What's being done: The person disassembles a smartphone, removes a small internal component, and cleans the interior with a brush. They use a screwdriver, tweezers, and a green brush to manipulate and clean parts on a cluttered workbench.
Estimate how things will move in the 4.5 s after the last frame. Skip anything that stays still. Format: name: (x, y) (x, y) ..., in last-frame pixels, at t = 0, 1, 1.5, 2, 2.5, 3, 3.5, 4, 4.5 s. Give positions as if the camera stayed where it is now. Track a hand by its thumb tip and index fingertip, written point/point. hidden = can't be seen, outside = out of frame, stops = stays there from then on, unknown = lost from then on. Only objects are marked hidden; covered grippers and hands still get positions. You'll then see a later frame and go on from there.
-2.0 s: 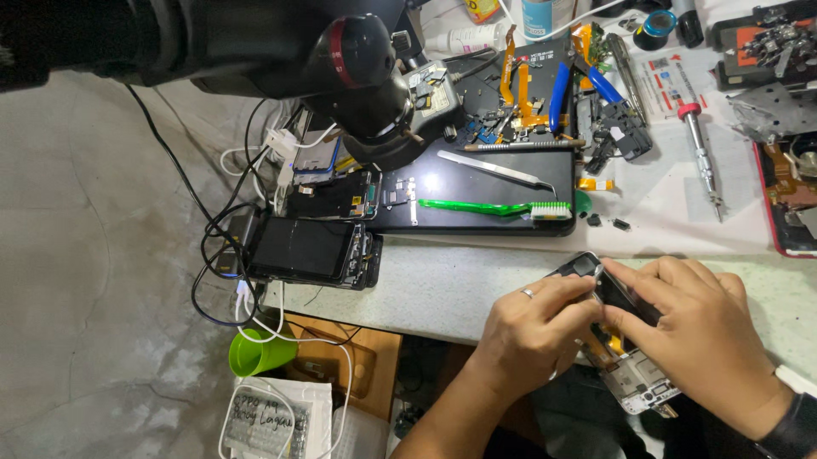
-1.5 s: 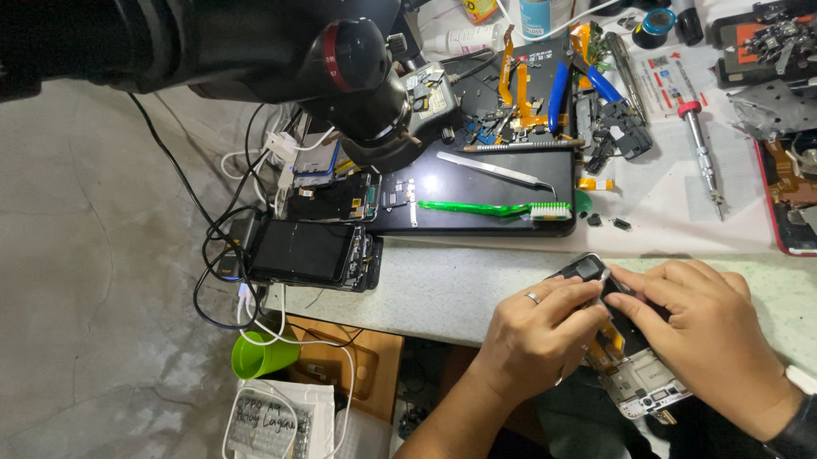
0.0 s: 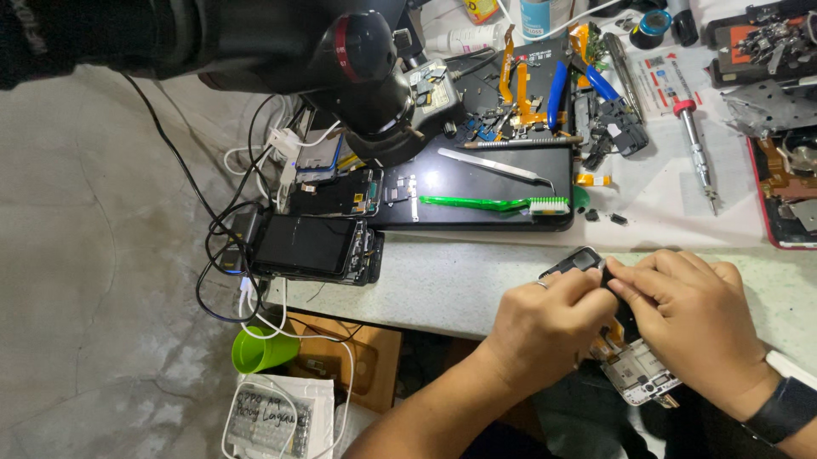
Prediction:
opened smartphone with orange flex cables: (615, 337) (622, 331) (650, 319) (643, 292) (647, 296) (642, 301) stops
small black speaker module: (573, 264) (574, 265) (592, 279) (592, 275) (590, 289) (589, 294) stops
metal pry tool: (603, 275) (607, 270) (476, 253) (474, 243) (502, 251) (511, 246) (517, 246) stops
left hand: (598, 320)/(598, 312) (622, 318)/(608, 315) (486, 250)/(486, 244) (476, 234)/(487, 241) (526, 252)/(529, 257) (513, 235)/(478, 222) (518, 238)/(484, 228) (526, 235)/(493, 226) (527, 232)/(493, 226)
right hand: (617, 289)/(609, 264) (621, 289)/(614, 270) (635, 279)/(629, 258) (590, 320)/(615, 246) (599, 336)/(597, 254) stops

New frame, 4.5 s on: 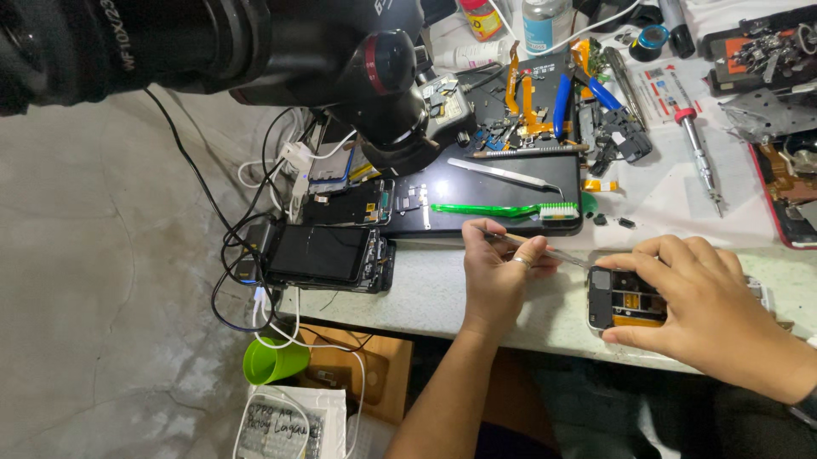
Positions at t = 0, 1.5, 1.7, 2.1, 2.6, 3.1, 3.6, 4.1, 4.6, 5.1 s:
metal pry tool: (532, 250) (533, 252) (532, 253) (536, 259) (539, 263) (538, 262) (540, 263) (522, 259) (540, 261) (542, 263)
left hand: (538, 237)/(505, 231) (532, 242)/(500, 233) (536, 245)/(505, 234) (542, 249)/(507, 232) (541, 246)/(507, 234) (540, 249)/(506, 236) (539, 249)/(507, 235) (516, 246)/(485, 241) (543, 256)/(522, 259) (569, 249)/(572, 251)

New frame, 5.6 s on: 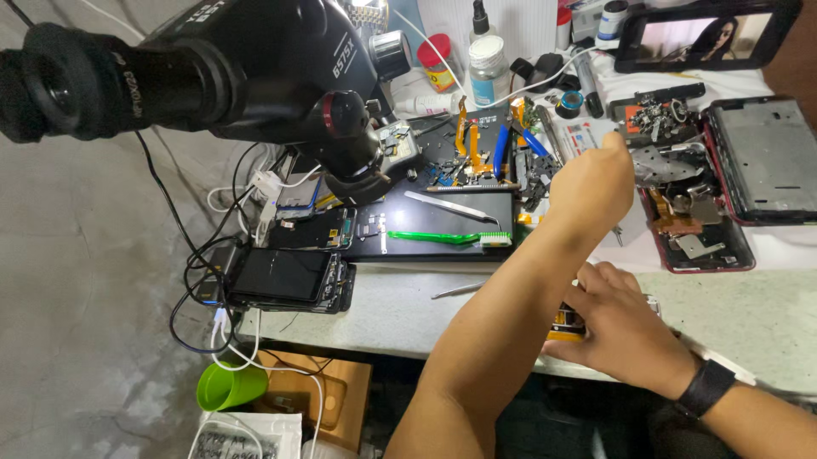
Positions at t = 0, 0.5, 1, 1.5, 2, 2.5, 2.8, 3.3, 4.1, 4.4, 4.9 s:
small black speaker module: (533, 311) (535, 303) (530, 307) (531, 305) (531, 306) (532, 306) (531, 306) (531, 305) (532, 306) (530, 289) (530, 297)
silver and red precision screwdriver: (614, 217) (554, 222) (498, 300) (498, 305) (502, 303) (499, 304) (503, 307) (502, 309) (514, 308) (513, 313) (511, 320)
left hand: (610, 174)/(607, 159) (556, 204)/(518, 153) (504, 307)/(481, 283) (505, 311)/(487, 286) (516, 310)/(496, 283) (514, 308)/(491, 284) (517, 314)/(496, 292) (516, 315)/(494, 294) (519, 315)/(510, 291) (527, 317)/(523, 297) (533, 310)/(511, 289)
right hand: (546, 350)/(540, 282) (538, 339)/(534, 268) stops

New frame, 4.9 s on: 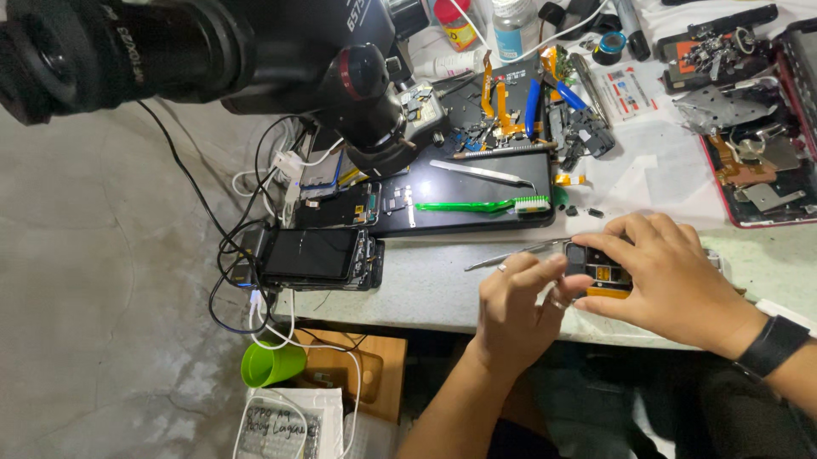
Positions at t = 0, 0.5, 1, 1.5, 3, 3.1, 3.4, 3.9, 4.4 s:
silver and red precision screwdriver: (559, 286) (567, 274) (566, 271) (566, 272) (565, 266) (563, 265) (549, 259) (539, 257) (513, 242)
left hand: (583, 274)/(561, 252) (570, 279)/(566, 251) (574, 276)/(566, 247) (593, 277)/(566, 250) (576, 286)/(554, 251) (585, 275)/(569, 240) (559, 270)/(537, 228) (560, 260)/(527, 228) (523, 241)/(482, 219)

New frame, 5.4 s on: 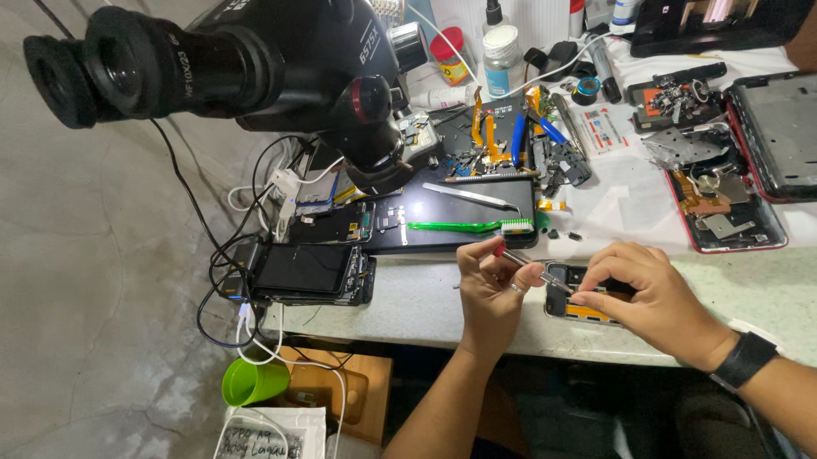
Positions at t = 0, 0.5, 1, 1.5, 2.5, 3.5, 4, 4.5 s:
opened smartphone with orange flex cables: (604, 298) (596, 292) (588, 294) (593, 294) (593, 292) (609, 303) (636, 303) (656, 302)
small black speaker module: (555, 289) (554, 287) (552, 292) (555, 291) (556, 288) (538, 267) (564, 300) (551, 304)
silver and red precision screwdriver: (527, 264) (478, 247) (463, 267) (487, 258) (450, 272) stops
left hand: (537, 269)/(500, 243) (473, 244)/(440, 226) (471, 267)/(454, 265) (484, 270)/(478, 264) (568, 313)/(547, 282) (516, 279)/(520, 268) (538, 297)/(547, 294) (455, 276)/(463, 262)
right hand: (578, 304)/(590, 293) (559, 317)/(563, 263) (562, 322)/(561, 262) (559, 320)/(568, 263) (582, 290)/(575, 262) (592, 331)/(583, 284) (609, 313)/(606, 278) (547, 289)/(533, 270)

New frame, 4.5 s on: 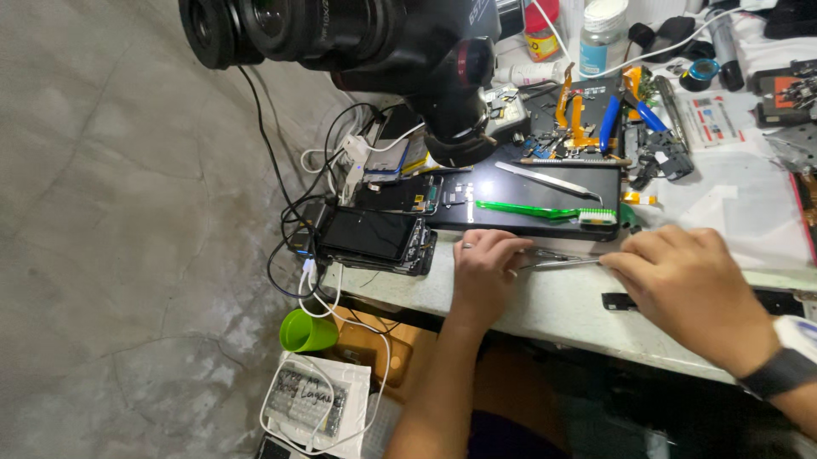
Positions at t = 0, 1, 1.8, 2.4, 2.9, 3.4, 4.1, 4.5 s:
metal pry tool: (574, 263) hidden (716, 178) stops
green toothbrush: (545, 213) (545, 213) (545, 213) (541, 224) (514, 237) (545, 316) (575, 329) (588, 326)
left hand: (517, 259)/(528, 245) (524, 256)/(523, 242) (531, 258)/(524, 245) (519, 247)/(509, 217) (501, 282)/(493, 260) (510, 357)/(532, 321) (539, 365)/(568, 329) (547, 367)/(579, 332)
right hand: (619, 283)/(606, 261) (652, 258)/(610, 235) (595, 227)/(605, 205) (612, 239)/(601, 224) (655, 310)/(652, 271) (646, 339)/(634, 313) (648, 346)/(636, 327) (646, 345)/(639, 327)

